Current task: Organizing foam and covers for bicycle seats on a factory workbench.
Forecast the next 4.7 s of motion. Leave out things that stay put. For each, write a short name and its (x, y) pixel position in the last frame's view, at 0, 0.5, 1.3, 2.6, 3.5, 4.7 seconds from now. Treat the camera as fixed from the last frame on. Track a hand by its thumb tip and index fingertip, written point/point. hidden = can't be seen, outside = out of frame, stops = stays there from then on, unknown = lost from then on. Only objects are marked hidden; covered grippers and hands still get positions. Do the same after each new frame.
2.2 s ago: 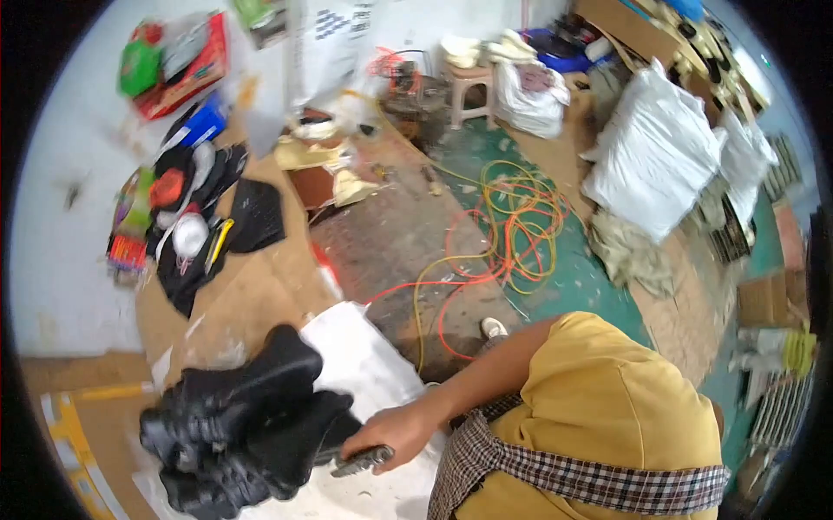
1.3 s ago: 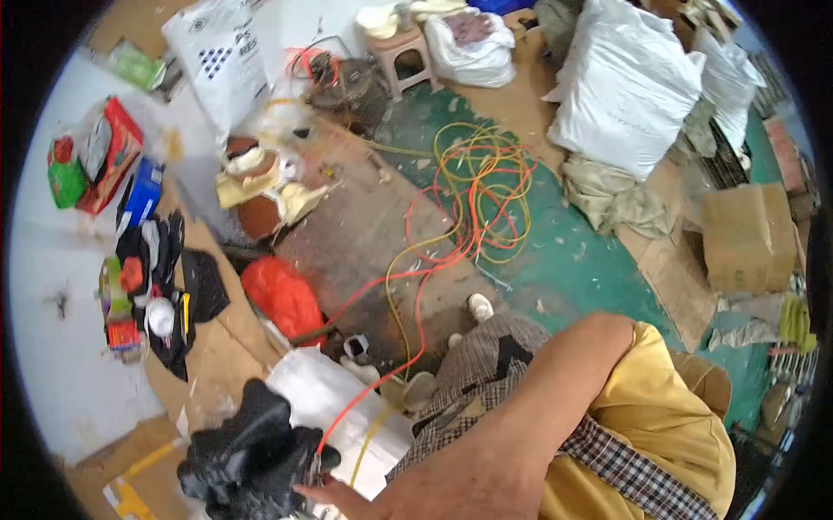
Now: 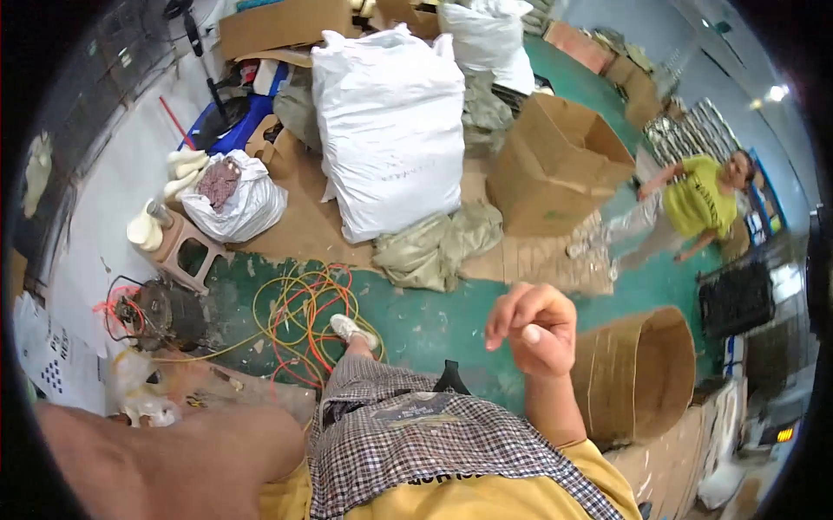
small stack of white seat foams: (181, 186) (181, 186) (181, 186) (175, 183) (143, 180) (571, 324)
large stack of white seat foams: (186, 162) (186, 162) (186, 162) (181, 162) (120, 149) (520, 447)
right hand: (523, 329)/(520, 323) (323, 157)/(326, 160) (247, 122)/(248, 129) (196, 164)/(199, 170) (156, 147)/(146, 163) (462, 410)/(445, 455)

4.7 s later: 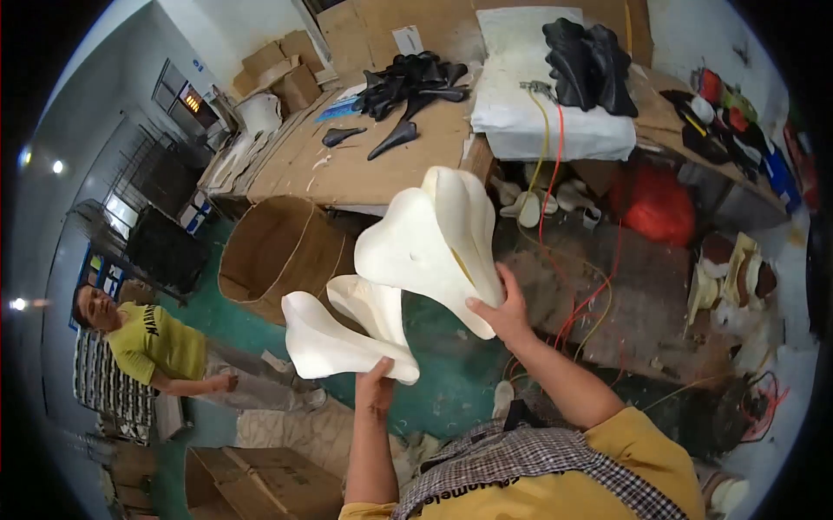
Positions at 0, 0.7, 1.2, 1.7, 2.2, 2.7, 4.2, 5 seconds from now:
metal spray gun: (538, 90) (538, 90) (538, 90) (538, 90) (538, 90) (538, 90) (533, 105) (631, 69)
small stack of white seat foams: (345, 333) (352, 165) (351, 159) (370, 128) stops
large stack of white seat foams: (436, 244) (427, 135) (413, 135) (345, 121) stops
left hand: (388, 360)/(375, 340) (384, 199)/(378, 193) (351, 192)/(354, 192) (369, 168)/(361, 172) (401, 174)/(379, 180) (415, 166)/(411, 173) (462, 186)/(458, 189) (492, 143)/(489, 146)
right hand: (471, 301)/(496, 264) (446, 178)/(468, 160) (446, 163)/(463, 153) (474, 132)/(480, 122) (540, 110)/(537, 101) (550, 121)/(544, 112) (537, 122)/(538, 103) (653, 93)/(641, 77)

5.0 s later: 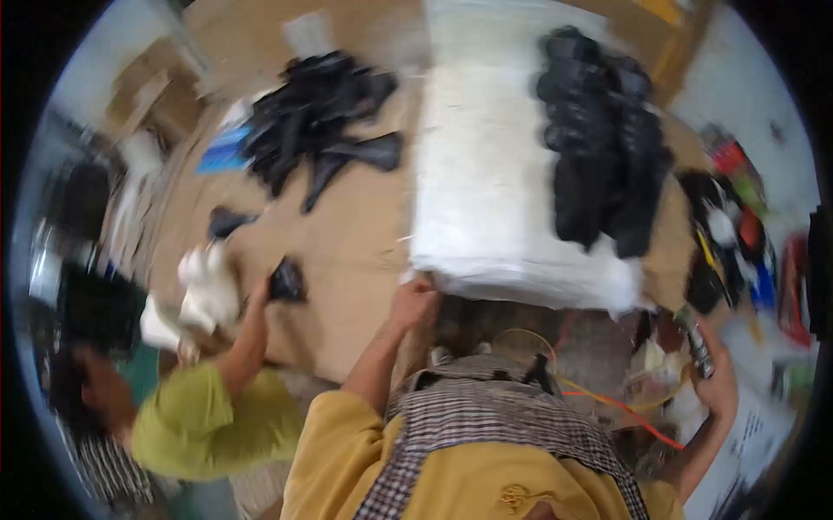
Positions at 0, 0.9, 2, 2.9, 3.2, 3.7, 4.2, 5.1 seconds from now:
metal spray gun: (696, 341) (727, 329) (696, 342) (709, 328) (686, 325) (690, 319) (685, 308) (703, 322)
black seat cover: hidden (574, 191) (567, 189) (566, 144) (551, 131) hidden hidden hidden
black seat cover: hidden hidden hidden hidden hidden hidden (588, 230) (586, 253)
left hand: (433, 294)/(428, 291) (531, 164)/(526, 157) (552, 200)/(552, 187) (546, 147)/(552, 136) (529, 141)/(530, 119) (427, 151)/(419, 143) (561, 214)/(573, 201) (553, 261)/(561, 252)
right hand: (696, 368)/(698, 320) (701, 360)/(709, 325) (676, 365)/(680, 338) (689, 354)/(695, 324) (665, 346)/(670, 324) (668, 346)/(677, 317) (666, 330)/(667, 318) (682, 346)/(685, 327)

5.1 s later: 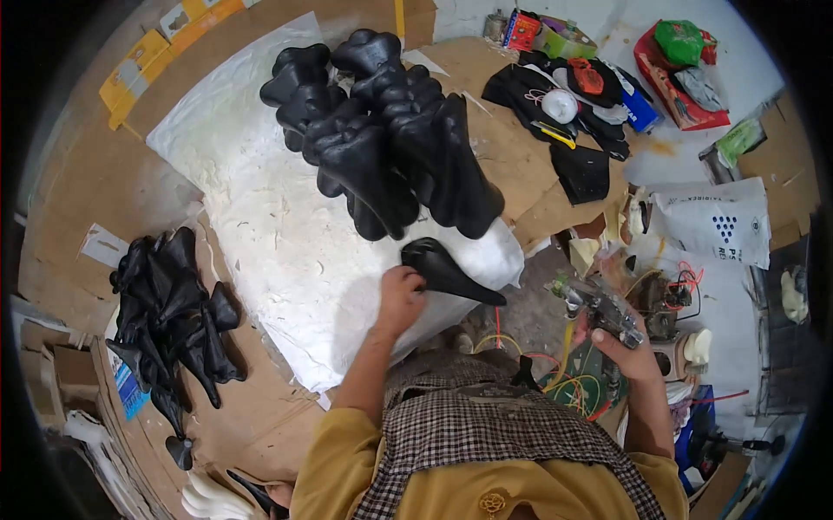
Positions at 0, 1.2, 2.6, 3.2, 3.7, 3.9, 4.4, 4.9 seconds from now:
metal spray gun: (603, 309) (575, 299) (621, 298) (641, 296) (630, 296) (620, 300) (619, 300) (648, 278)
black seat cover: hidden hidden (362, 183) (437, 184) (366, 184) hidden hidden hidden
black seat cover: hidden hidden hidden hidden (492, 152) (492, 152) (515, 161) (457, 124)
left hand: (420, 298)/(420, 284) (332, 210)/(336, 195) (353, 199)/(346, 185) (432, 197)/(428, 182) (346, 205)/(337, 197) (224, 261)/(233, 261) (516, 185)/(515, 170) (442, 141)/(435, 133)
right hand: (591, 336)/(586, 299) (568, 323)/(567, 289) (613, 322)/(613, 295) (637, 316)/(632, 288) (625, 314)/(620, 285) (616, 318)/(613, 286) (615, 318)/(614, 289) (648, 298)/(639, 265)

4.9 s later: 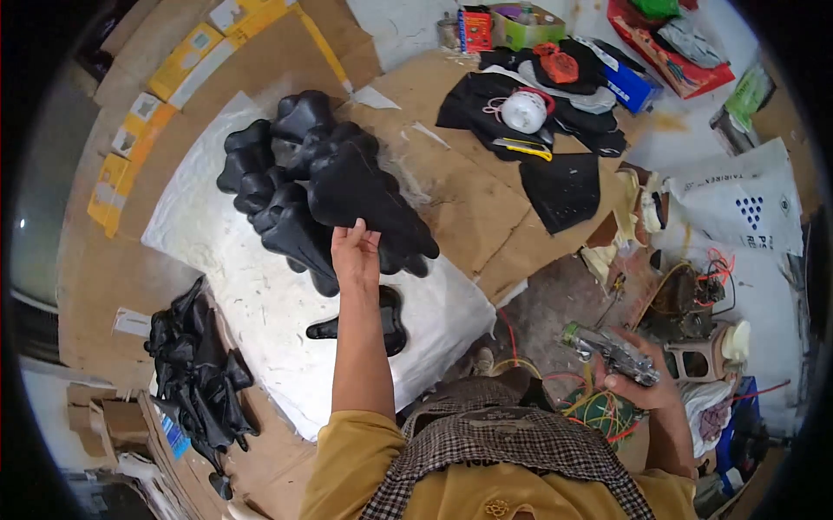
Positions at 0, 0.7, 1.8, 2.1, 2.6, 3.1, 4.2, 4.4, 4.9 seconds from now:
metal spray gun: (614, 352) (578, 333) (553, 340) (584, 307) (611, 316) (570, 299) (572, 300) (565, 305) (510, 323)
black seat cover: (364, 200) (188, 326) hidden hidden hidden hidden hidden hidden hidden
black seat cover: (383, 322) (383, 322) (297, 308) (303, 280) (359, 233) (214, 336) (268, 366) stops
black seat cover: hidden hidden hidden hidden hidden (320, 279) (350, 234) (348, 207) (171, 369)
left hand: (363, 216)/(354, 209) (273, 324)/(259, 310) (283, 327)/(280, 305) (280, 303)/(278, 274) (327, 238)/(328, 215) (204, 354)/(195, 340) (317, 255)/(319, 239) (325, 225)/(320, 216) (198, 393)/(198, 392)
right hand: (607, 383)/(606, 333) (576, 369)/(571, 313) (550, 374)/(540, 317) (577, 353)/(573, 297) (605, 361)/(600, 290) (562, 327)/(556, 282) (569, 330)/(566, 282) (560, 334)/(553, 286) (508, 350)/(498, 304)

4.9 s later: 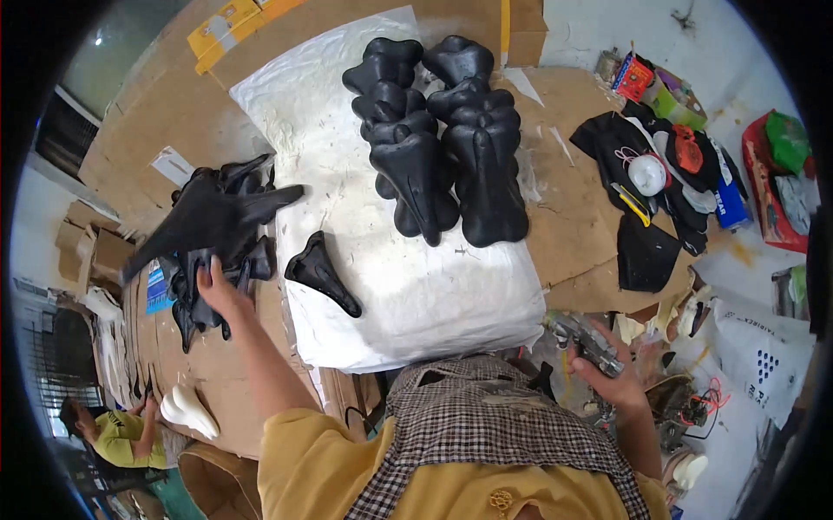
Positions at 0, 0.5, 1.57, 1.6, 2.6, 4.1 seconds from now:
metal spray gun: (586, 343) (565, 375) (581, 371) (580, 368) (559, 357) (627, 343)
black seat cover: (413, 177) (413, 177) (420, 194) (428, 200) hidden hidden
black seat cover: hidden hidden hidden hidden (393, 165) (414, 155)
left hand: (215, 263)/(215, 262) (295, 277)/(301, 286) (402, 174)/(406, 157) (409, 176)/(413, 159) (265, 199)/(279, 200) (379, 178)/(385, 161)
right hand: (575, 365)/(581, 323) (549, 397)/(565, 361) (561, 388)/(584, 357) (559, 384)/(582, 353) (529, 382)/(555, 332) (599, 365)/(624, 319)

